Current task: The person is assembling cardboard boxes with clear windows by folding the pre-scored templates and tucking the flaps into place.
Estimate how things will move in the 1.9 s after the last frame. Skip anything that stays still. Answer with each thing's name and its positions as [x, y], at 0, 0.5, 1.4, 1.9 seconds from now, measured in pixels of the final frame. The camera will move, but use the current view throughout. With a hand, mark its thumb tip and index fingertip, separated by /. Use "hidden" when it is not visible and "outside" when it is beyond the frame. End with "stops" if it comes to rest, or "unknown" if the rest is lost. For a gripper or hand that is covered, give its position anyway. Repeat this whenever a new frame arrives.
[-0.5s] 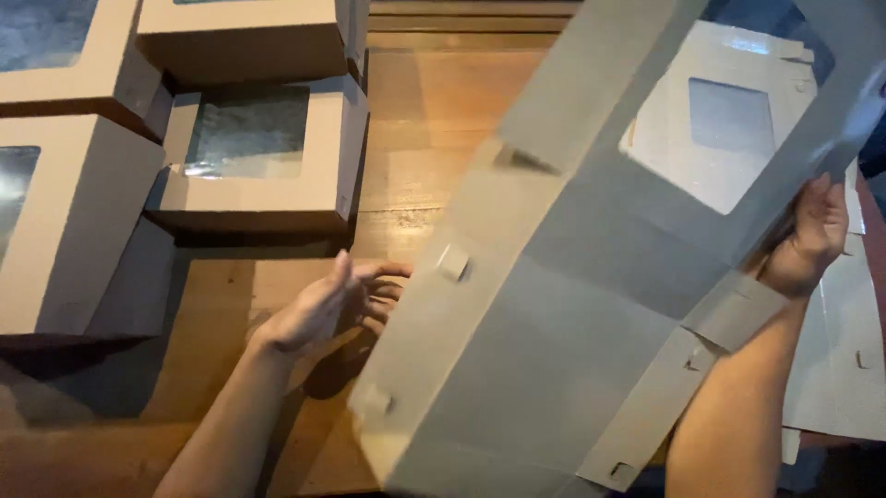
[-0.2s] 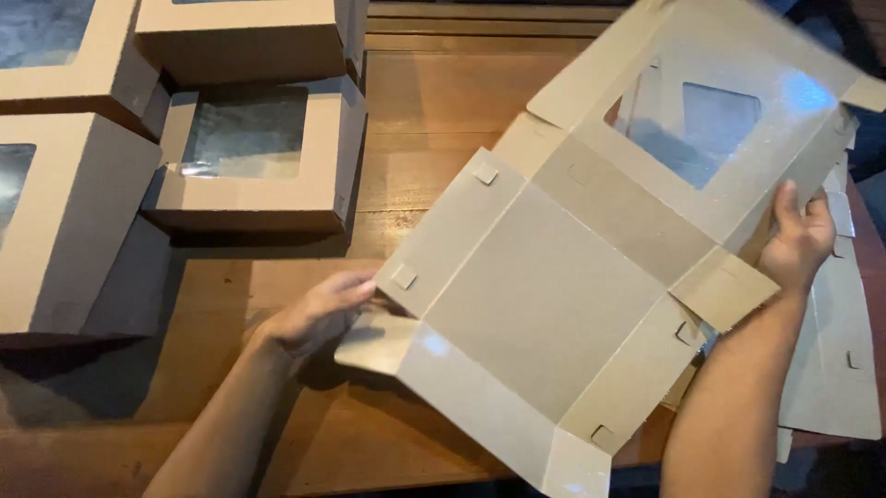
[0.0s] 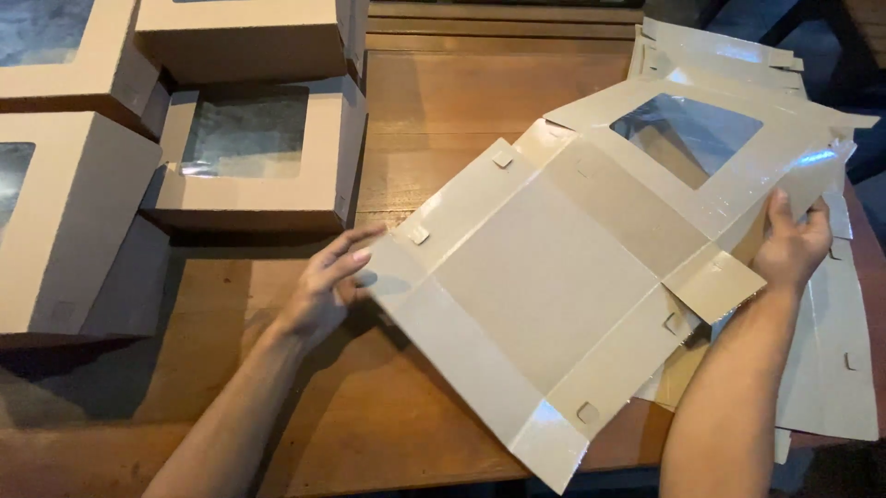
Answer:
flat cardboard box template with clear window: [612, 221] [625, 209] [566, 194] [568, 200]
left hand: [367, 255]/[383, 231] [405, 280]/[382, 224] [438, 317]/[432, 293] [400, 267]/[397, 259]
right hand: [781, 191]/[795, 180] [793, 205]/[814, 187] [645, 232]/[695, 219] [505, 334]/[508, 265]

